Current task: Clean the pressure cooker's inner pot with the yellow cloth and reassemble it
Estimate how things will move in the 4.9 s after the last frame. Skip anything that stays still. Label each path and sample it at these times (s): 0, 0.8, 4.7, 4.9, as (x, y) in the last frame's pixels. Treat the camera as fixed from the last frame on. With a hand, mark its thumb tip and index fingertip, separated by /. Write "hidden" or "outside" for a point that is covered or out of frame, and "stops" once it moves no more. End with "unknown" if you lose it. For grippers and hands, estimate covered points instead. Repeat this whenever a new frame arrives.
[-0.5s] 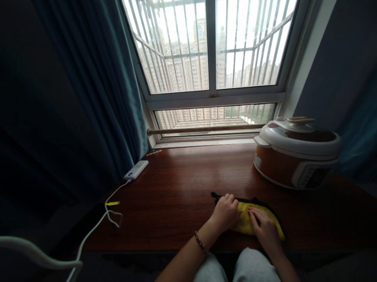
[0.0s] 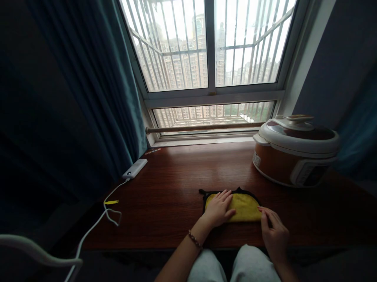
yellow cloth with black trim: (234, 208) (202, 214) (181, 215) (180, 215)
left hand: (237, 212)/(235, 196) (202, 219)/(204, 202) (166, 195)/(149, 185) (190, 218)/(176, 210)
right hand: (264, 214)/(259, 210) (260, 212)/(256, 210) (251, 179)/(249, 181) (258, 185)/(254, 186)

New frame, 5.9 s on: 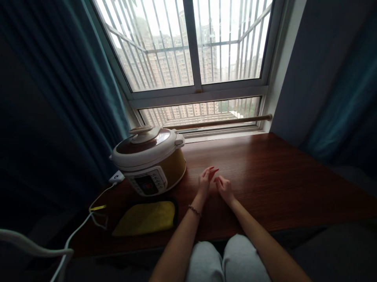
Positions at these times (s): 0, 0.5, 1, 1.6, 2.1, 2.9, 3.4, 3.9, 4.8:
yellow cloth with black trim: (147, 218) (147, 218) (147, 218) (147, 218) (147, 218) (147, 218) (147, 218) (164, 215) (199, 205)
left hand: (210, 169)/(215, 168) (218, 176)/(222, 175) (218, 177)/(221, 178) (219, 177)/(221, 178) (219, 178)/(221, 178) (219, 177)/(222, 178) (193, 195)/(193, 188) (191, 217)/(187, 209) (188, 220)/(188, 208)
right hand: (216, 177)/(214, 183) (217, 175)/(214, 184) (217, 176)/(213, 187) (217, 176)/(213, 186) (216, 176)/(214, 186) (216, 176)/(214, 185) (219, 175)/(212, 183) (220, 175)/(213, 182) (213, 210)/(206, 203)

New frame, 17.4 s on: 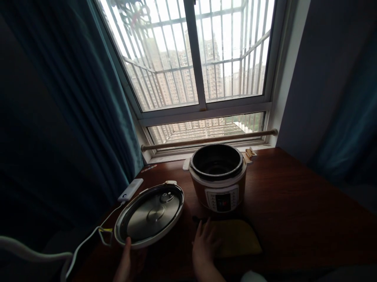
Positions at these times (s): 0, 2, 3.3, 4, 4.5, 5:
yellow cloth with black trim: (231, 237) (246, 153) (263, 135) (234, 150) (235, 142) (258, 130)
dark inner pot: (217, 161) (217, 161) (217, 161) (215, 156) (214, 152) (209, 150)
left hand: (134, 237)/(144, 247) (188, 155)/(191, 158) (189, 149)/(188, 153) (196, 154)/(193, 156) (194, 147)/(191, 151) (174, 133)/(174, 143)
right hand: (196, 240)/(199, 222) (244, 151)/(245, 147) (257, 133)/(257, 132) (236, 150)/(238, 148) (235, 143)/(240, 140) (250, 120)/(256, 120)

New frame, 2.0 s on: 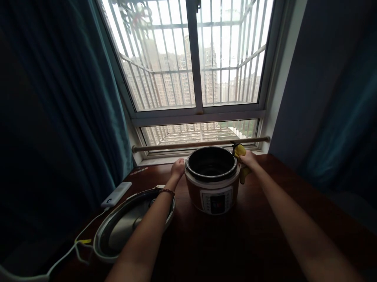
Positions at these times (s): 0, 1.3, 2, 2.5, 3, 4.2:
yellow cloth with black trim: (241, 159) (258, 141) (230, 155) (231, 147) (256, 136) (264, 235)
dark inner pot: (211, 164) (211, 164) (211, 160) (211, 156) (210, 155) outside
left hand: (183, 159)/(186, 162) (184, 153)/(183, 156) (191, 157)/(188, 159) (190, 150)/(186, 155) (170, 135)/(170, 146) (184, 252)/(182, 270)
right hand: (239, 156)/(240, 153) (252, 139)/(253, 139) (231, 156)/(233, 153) (231, 148)/(236, 145) (248, 127)/(254, 127) (257, 229)/(257, 224)

